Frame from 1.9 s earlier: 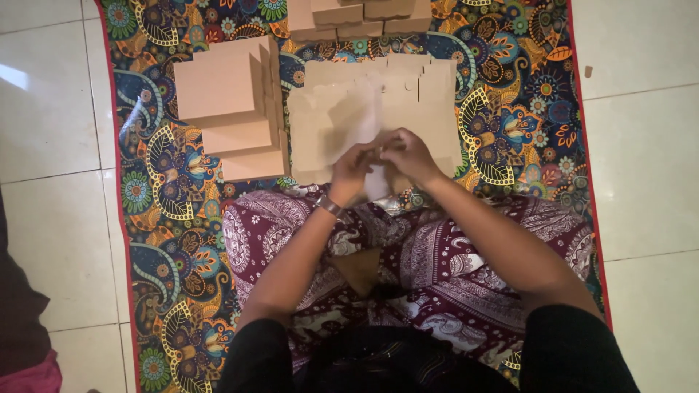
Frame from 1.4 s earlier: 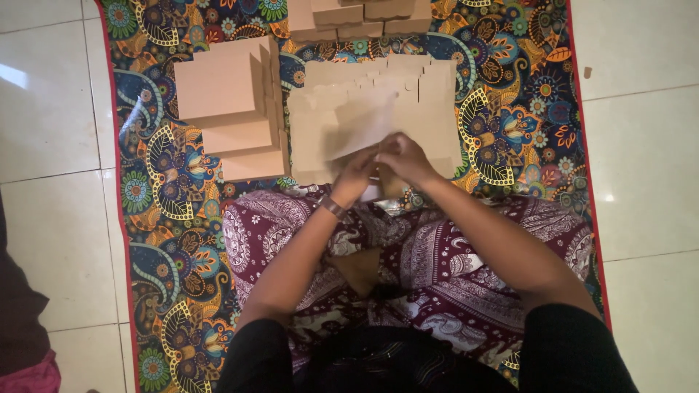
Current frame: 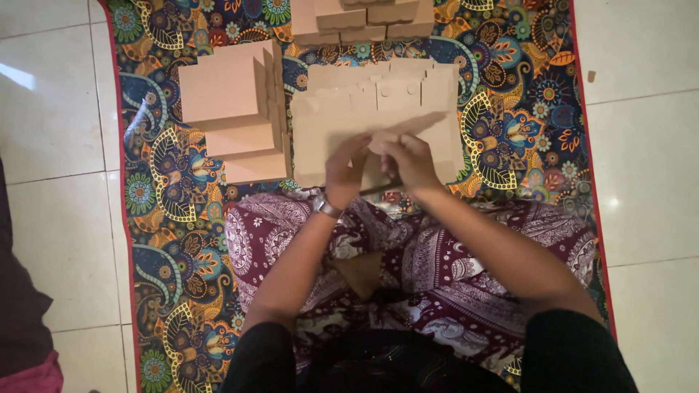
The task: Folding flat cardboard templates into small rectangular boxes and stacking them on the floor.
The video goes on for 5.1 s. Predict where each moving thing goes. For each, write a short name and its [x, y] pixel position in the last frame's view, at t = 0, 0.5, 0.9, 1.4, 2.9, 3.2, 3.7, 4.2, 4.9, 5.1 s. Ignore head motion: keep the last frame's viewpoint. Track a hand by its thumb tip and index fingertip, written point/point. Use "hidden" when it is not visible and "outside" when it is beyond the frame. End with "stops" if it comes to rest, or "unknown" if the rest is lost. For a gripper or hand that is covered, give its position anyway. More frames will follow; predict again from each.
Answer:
small brown cardboard box: [391, 151] [386, 154] [393, 150] [394, 150] [369, 153] [354, 160] [343, 158] [350, 151] [352, 147] [356, 147]
left hand: [366, 147]/[370, 136] [355, 139]/[359, 134] [367, 145]/[368, 146] [370, 147]/[370, 147] [344, 127]/[334, 129] [366, 148]/[364, 160] [376, 149]/[365, 165] [373, 152]/[372, 149] [384, 167]/[375, 144] [383, 162]/[380, 154]
right hand: [381, 139]/[388, 155] [386, 139]/[391, 151] [375, 153]/[377, 152] [373, 156]/[375, 152] [414, 129]/[413, 133] [386, 149]/[387, 149] [379, 145]/[381, 143] [376, 154]/[380, 151] [373, 156]/[391, 135] [374, 163]/[386, 127]

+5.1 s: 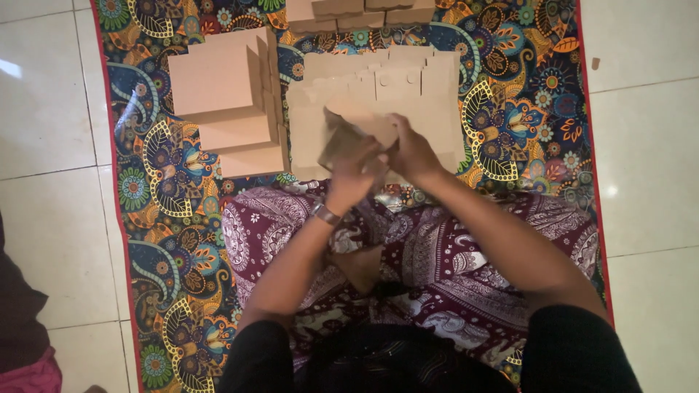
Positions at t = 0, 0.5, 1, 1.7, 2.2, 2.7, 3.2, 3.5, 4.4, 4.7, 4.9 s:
small brown cardboard box: [356, 136] [363, 135] [370, 125] [372, 124] [371, 124] [376, 112] [511, 58] [507, 53] [517, 52] stops
stack of flat cardboard templates: [375, 110] [375, 110] [375, 110] [375, 110] [375, 110] [375, 110] [375, 110] [370, 110] [391, 113] [404, 89] [419, 84]
left hand: [383, 153]/[380, 143] [328, 126]/[326, 101] [335, 124]/[337, 103] [340, 131]/[342, 116] [341, 139]/[337, 125] [348, 131]/[347, 113] [356, 153]/[349, 128] [325, 128]/[287, 113] [340, 132]/[312, 122] [331, 129]/[310, 110] [326, 127]/[319, 101]
right hand: [375, 154]/[387, 116] [392, 141]/[400, 97] [413, 119]/[408, 95] [401, 134]/[399, 110] [395, 144]/[395, 117] [402, 111]/[410, 102] [543, 74]/[544, 69] [508, 69]/[513, 79] [453, 119]/[462, 103] [481, 112]/[474, 92] [511, 114]/[496, 97]

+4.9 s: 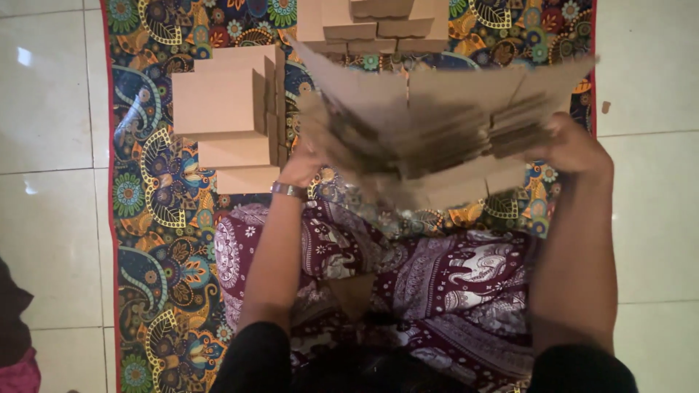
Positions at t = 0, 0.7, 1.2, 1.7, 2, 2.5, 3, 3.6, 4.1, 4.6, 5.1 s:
small brown cardboard box: [540, 110] [540, 110] [540, 110] [540, 110] [540, 110] [540, 110] [540, 110] [540, 110] [540, 110] [534, 93] [500, 77]
stack of flat cardboard templates: [435, 129] [438, 144] [409, 128] [402, 115] [402, 119] [406, 105] [405, 116] [388, 138] [385, 142] [375, 142] [375, 142]
left hand: [334, 150]/[330, 122] [336, 141]/[334, 137] [325, 137]/[292, 107] [321, 132]/[292, 112] [316, 146]/[309, 121] [318, 131]/[309, 115] [327, 133]/[311, 120] [325, 122]/[298, 100] [354, 161]/[337, 127] [361, 169]/[343, 131] [361, 171]/[344, 132]
right hand: [524, 156]/[511, 137] [563, 137]/[559, 131] [490, 133]/[491, 122] [496, 104]/[508, 85] [488, 127]/[486, 111] [484, 114]/[488, 100] [482, 115]/[497, 95] [456, 134]/[469, 128] [449, 146]/[455, 148] [503, 113]/[531, 99] [475, 97]/[503, 78]

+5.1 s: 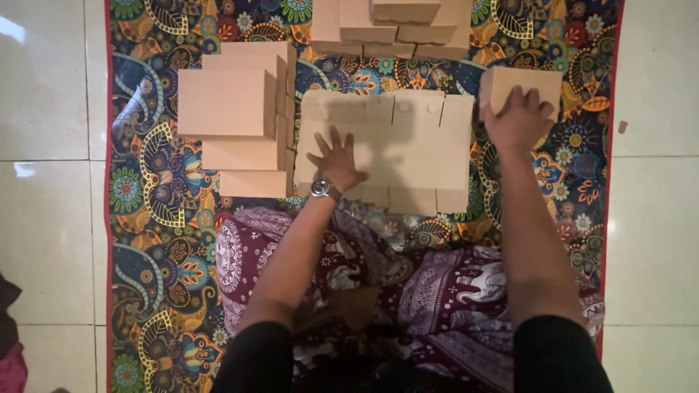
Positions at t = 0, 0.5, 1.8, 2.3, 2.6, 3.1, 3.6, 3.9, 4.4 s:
scalloped cardboard box template: hidden hidden [383, 158] [400, 146] [406, 154] [392, 138] [388, 136] [392, 133] [392, 128]
left hand: [365, 178]/[349, 136] [366, 179]/[350, 138] [415, 228]/[413, 206] [409, 203]/[400, 167] [370, 162]/[368, 171] [349, 148]/[354, 144] [362, 157]/[365, 153] [371, 177]/[368, 179] [337, 155]/[336, 155]
right hand: [486, 106]/[516, 88] [487, 103]/[521, 86] [414, 179]/[417, 178] [453, 163]/[455, 163] [386, 196]/[385, 193] [436, 154]/[447, 157] [409, 200]/[401, 169] stops

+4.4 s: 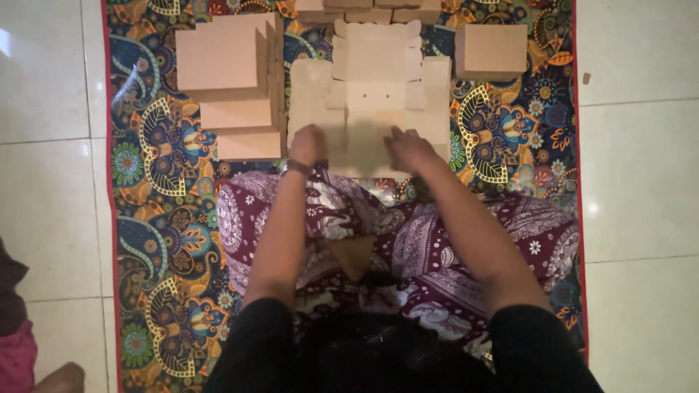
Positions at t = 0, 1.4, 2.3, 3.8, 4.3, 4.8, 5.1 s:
scalloped cardboard box template: [375, 102] [373, 106] [381, 140] [383, 151] [379, 155] [376, 149] [372, 143]
left hand: [325, 133]/[324, 134] [357, 165]/[357, 136] [339, 145]/[337, 138] [340, 122]/[343, 111] [360, 141]/[360, 109] [350, 123]/[352, 113] [343, 107]/[329, 89]
right hand: [397, 167]/[389, 143] [387, 152]/[394, 142] [429, 147]/[424, 144] [422, 143]/[428, 112] [401, 142]/[399, 111] [406, 118]/[411, 96] [398, 108]/[403, 87]

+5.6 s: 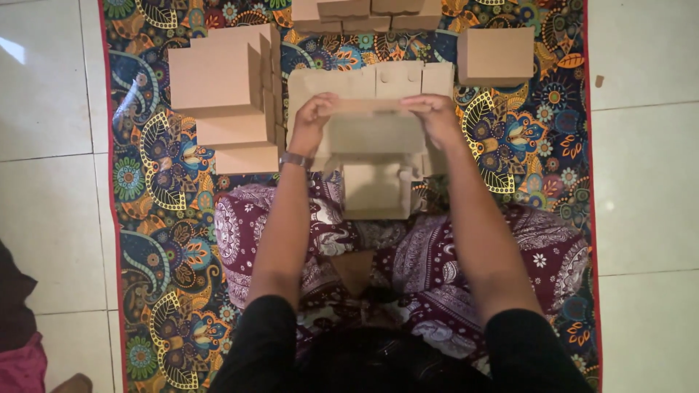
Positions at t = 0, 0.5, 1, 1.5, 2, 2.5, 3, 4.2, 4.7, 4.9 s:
scalloped cardboard box template: [376, 153] [376, 155] [376, 146] [377, 131] [379, 146] [379, 152] [383, 159] [383, 131] [383, 110] [387, 106]
left hand: [331, 109]/[334, 102] [341, 119]/[333, 98] [336, 110]/[327, 95] [344, 130]/[344, 116] [332, 128]/[340, 112] [319, 126]/[340, 115] [352, 141]/[352, 115] [357, 139]/[353, 122] [336, 146]/[328, 128] [322, 147]/[319, 126]
right hand: [411, 106]/[405, 96] [406, 120]/[409, 93] [406, 125]/[407, 103] [403, 128]/[407, 107] [425, 118]/[412, 106] [438, 127]/[411, 117] [407, 136]/[408, 126] [391, 138]/[391, 144] [378, 159]/[375, 137] [391, 187]/[384, 165]

